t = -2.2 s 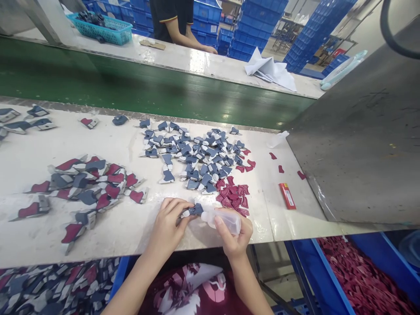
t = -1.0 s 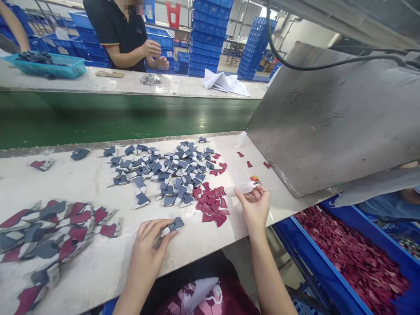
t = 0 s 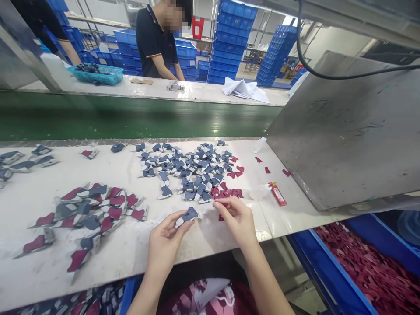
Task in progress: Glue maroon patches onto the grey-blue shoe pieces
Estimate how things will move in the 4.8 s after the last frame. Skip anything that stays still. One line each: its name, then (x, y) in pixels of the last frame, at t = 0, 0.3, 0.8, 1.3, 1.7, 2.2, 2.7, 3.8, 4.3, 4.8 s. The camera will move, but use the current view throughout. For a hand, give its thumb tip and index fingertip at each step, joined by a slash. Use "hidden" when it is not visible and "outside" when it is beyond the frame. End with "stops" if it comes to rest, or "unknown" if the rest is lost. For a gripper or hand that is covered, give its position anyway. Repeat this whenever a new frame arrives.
grey-blue shoe piece: (188, 215) (189, 215) (190, 215) (191, 215) (194, 216) (195, 220) (195, 221) (191, 219) (194, 222) (198, 230)
maroon patch: (216, 204) (200, 214) (192, 218) (193, 218) (196, 218) (197, 224) (197, 226) (194, 223) (195, 219) (195, 226)
left hand: (192, 220)/(187, 212) (191, 220)/(188, 209) (191, 222)/(188, 209) (193, 222)/(190, 211) (193, 222)/(192, 212) (195, 226)/(194, 216) (197, 227)/(195, 216) (193, 225)/(191, 216) (191, 220)/(191, 214) (193, 226)/(201, 221)
right hand: (217, 203)/(214, 203) (202, 213)/(202, 202) (196, 215)/(197, 211) (196, 217)/(195, 215) (201, 218)/(199, 208) (199, 219)/(198, 212) (199, 219)/(200, 213) (197, 219)/(194, 208) (192, 231)/(197, 206) (192, 234)/(192, 227)

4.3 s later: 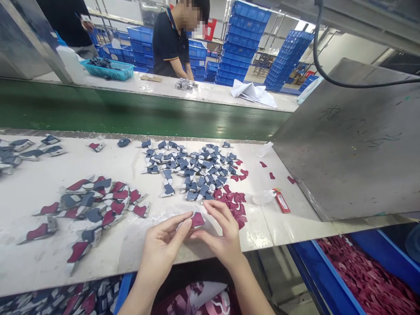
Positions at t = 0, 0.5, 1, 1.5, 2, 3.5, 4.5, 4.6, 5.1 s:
grey-blue shoe piece: (196, 222) (201, 231) (198, 233) (186, 235) (161, 216) stops
maroon patch: (198, 220) (198, 226) (196, 228) (186, 235) (162, 217) stops
left hand: (193, 220)/(193, 214) (196, 227)/(203, 222) (196, 225)/(201, 223) (186, 229)/(189, 222) (149, 205)/(160, 197) (146, 190)/(146, 207) (140, 193)/(154, 193) (138, 193)/(153, 195) (36, 133)/(32, 152)
right hand: (193, 231)/(200, 206) (194, 235)/(195, 227) (193, 237)/(201, 231) (190, 237)/(186, 244) (255, 205)/(261, 200) (246, 202)/(252, 191) (245, 202)/(252, 191) stops

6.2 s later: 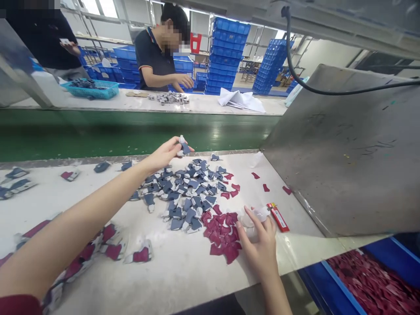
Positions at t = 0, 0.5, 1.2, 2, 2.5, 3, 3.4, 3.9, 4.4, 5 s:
translucent glue bottle: (256, 217) (256, 217) (257, 227) (221, 284) (217, 280) (223, 280) (220, 282) (208, 282) (213, 281) (243, 278)
grey-blue shoe piece: (184, 147) (169, 258) (164, 279) (180, 272) (179, 271) (180, 271) (177, 271) (175, 273) (177, 273) (178, 270)
left hand: (186, 143)/(188, 147) (168, 251)/(160, 254) (166, 274)/(166, 266) (181, 274)/(176, 285) (183, 274)/(174, 281) stops
right hand: (239, 223)/(244, 208) (241, 227)/(252, 211) (241, 231)/(249, 216) (205, 282)/(207, 266) (204, 274)/(204, 265) (212, 274)/(210, 267) (207, 279)/(207, 267) (197, 277)/(196, 267) (205, 275)/(201, 270) (236, 265)/(237, 255)

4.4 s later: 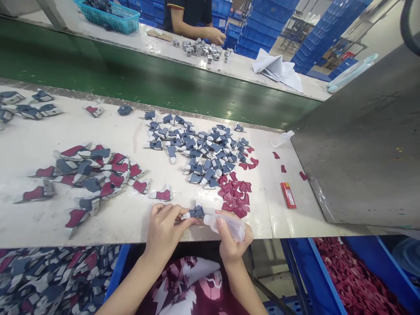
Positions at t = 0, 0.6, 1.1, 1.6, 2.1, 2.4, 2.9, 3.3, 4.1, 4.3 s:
translucent glue bottle: (226, 225) (253, 228) (280, 201) (276, 199) stops
grey-blue shoe piece: (195, 213) (195, 211) (193, 206) (190, 206) (200, 210) (202, 212) (202, 211) (201, 211) (204, 217) (205, 218)
maroon patch: hidden hidden (240, 212) (239, 209) (207, 214) (204, 216) (203, 215) (201, 214) (207, 222) (209, 224)
left hand: (197, 215)/(187, 218) (196, 215)/(186, 219) (189, 212)/(185, 209) (188, 209)/(180, 207) (197, 217)/(196, 202) (196, 219)/(197, 202) (197, 220)/(198, 203) (200, 220)/(198, 205) (206, 223)/(203, 210) (207, 224)/(206, 211)
right hand: (219, 219)/(216, 215) (248, 218)/(249, 211) (269, 197)/(298, 198) (237, 212)/(235, 207) (213, 213)/(216, 213) (210, 215)/(213, 214) (209, 215)/(212, 213) (208, 215)/(209, 214) (213, 220)/(212, 209) (213, 220)/(213, 212)

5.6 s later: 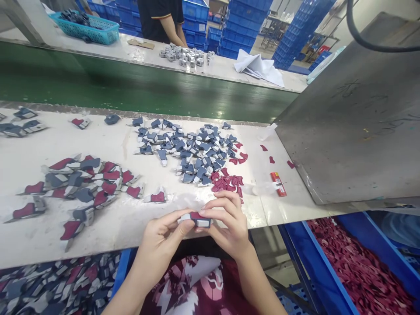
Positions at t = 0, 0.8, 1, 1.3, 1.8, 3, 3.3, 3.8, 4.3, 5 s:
translucent glue bottle: (264, 189) (264, 189) (264, 189) (264, 189) (264, 189) (226, 219) (222, 216) (225, 217) (231, 214) (234, 217)
grey-blue shoe piece: (199, 220) (192, 223) (189, 224) (141, 216) (54, 201) (41, 230) stops
maroon patch: (198, 215) (194, 220) (190, 225) hidden hidden hidden hidden hidden hidden hidden
left hand: (194, 217)/(199, 209) (193, 216)/(197, 212) (189, 220)/(192, 216) unknown
right hand: (201, 219)/(198, 215) (198, 223)/(195, 231) (193, 227)/(189, 237) (200, 214)/(189, 213) (270, 193)/(275, 190) (215, 216)/(215, 203) (213, 213)/(212, 202) (217, 213)/(214, 206) (223, 208)/(221, 200) (228, 211)/(224, 204)

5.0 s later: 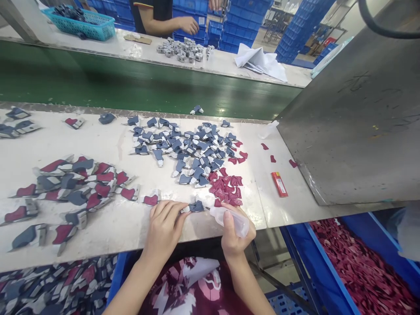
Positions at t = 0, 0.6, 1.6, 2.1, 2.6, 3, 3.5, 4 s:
translucent glue bottle: (231, 221) (227, 222) (220, 217) (276, 195) (274, 189) stops
grey-blue shoe piece: (197, 110) (197, 110) (197, 110) (197, 110) (206, 112) (212, 112) (218, 113) hidden
grey-blue shoe piece: hidden hidden (264, 109) (264, 109) (264, 109) (260, 101) (262, 106) hidden
left hand: (187, 211)/(187, 209) (186, 211)/(188, 208) (186, 211)/(189, 208) (162, 140)/(159, 134) unknown
right hand: (225, 214)/(221, 207) (222, 215)/(218, 209) (212, 213)/(210, 203) (268, 193)/(278, 192) (265, 197)/(295, 195) (237, 198)/(238, 188) (240, 201)/(241, 194) (238, 201)/(242, 199)

